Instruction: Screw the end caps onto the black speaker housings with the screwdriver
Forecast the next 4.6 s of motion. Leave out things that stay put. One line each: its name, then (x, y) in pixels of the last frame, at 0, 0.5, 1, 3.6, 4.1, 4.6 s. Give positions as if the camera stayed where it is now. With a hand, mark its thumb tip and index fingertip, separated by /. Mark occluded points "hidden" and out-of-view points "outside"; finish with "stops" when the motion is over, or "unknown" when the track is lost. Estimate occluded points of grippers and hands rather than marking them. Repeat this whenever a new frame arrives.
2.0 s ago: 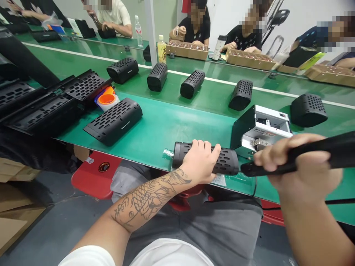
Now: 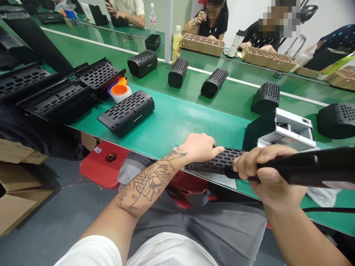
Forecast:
black electric screwdriver: (302, 168) (339, 148) (299, 183) hidden hidden hidden
black perforated speaker housing: (216, 160) (223, 162) (221, 161) (268, 100) stops
black perforated speaker housing: (214, 82) (214, 82) (214, 82) (214, 82) (234, 91) (239, 160)
left hand: (225, 148)/(210, 153) (222, 146)/(211, 154) (220, 152)/(219, 149) (252, 100)/(240, 87) (205, 118)/(200, 98) (187, 170)/(201, 149)
right hand: (273, 172)/(266, 163) (340, 132)/(333, 138) (317, 194)/(288, 168) unknown

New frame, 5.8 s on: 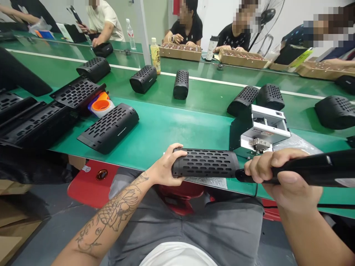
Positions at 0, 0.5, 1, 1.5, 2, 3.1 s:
black electric screwdriver: (302, 171) (319, 134) (299, 148) (264, 172) (270, 171) hidden
left hand: (180, 177)/(187, 154) (190, 182)/(190, 151) (192, 181)/(191, 149) (194, 183)/(191, 151) (193, 182)/(191, 151) (197, 184)/(192, 151)
right hand: (289, 178)/(278, 169) (299, 124)/(304, 128) unknown

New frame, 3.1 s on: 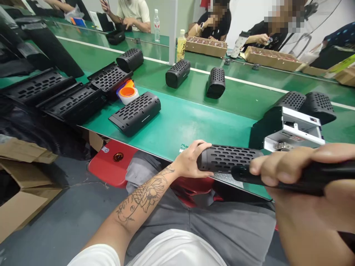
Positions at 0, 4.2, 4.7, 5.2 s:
left hand: (213, 177)/(213, 145) (249, 174)/(260, 187) (254, 181)/(264, 188) (200, 163)/(206, 131)

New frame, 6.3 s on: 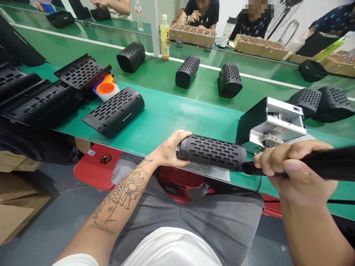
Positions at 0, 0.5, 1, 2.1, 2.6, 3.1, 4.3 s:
black electric screwdriver: (308, 164) (336, 131) (313, 171) (300, 153) (339, 133) (283, 175) (297, 151)
left hand: (187, 162)/(193, 135) (191, 169)/(193, 141) (192, 170)/(193, 141) (193, 170)/(194, 141) (195, 171)/(195, 142) (198, 173)/(197, 141) (196, 175)/(196, 142)
right hand: (281, 163)/(288, 164) (322, 114)/(327, 121) outside/(341, 151) (255, 162)/(254, 155) (328, 120)/(326, 127) (333, 176)/(305, 156) (281, 158)/(259, 140)

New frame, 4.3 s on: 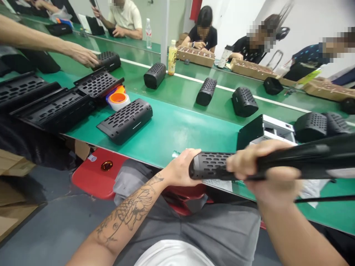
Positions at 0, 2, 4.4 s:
black electric screwdriver: (297, 162) hidden (298, 183)
black perforated speaker housing: (221, 166) (250, 107) (250, 107)
black perforated speaker housing: (244, 101) (227, 156) (219, 166)
left hand: (201, 183)/(203, 151) (184, 167)/(213, 155) (196, 180)/(199, 148)

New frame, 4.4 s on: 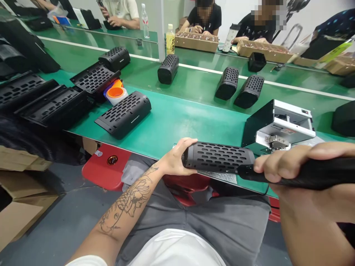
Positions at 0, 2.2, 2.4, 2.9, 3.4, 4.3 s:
black electric screwdriver: (308, 174) hidden (251, 154) (246, 153) (353, 142) outside
left hand: (196, 173)/(199, 140) (204, 174)/(205, 142) (205, 173)/(205, 143) (206, 174)/(206, 143) (213, 195)/(194, 165) (221, 169)/(231, 141)

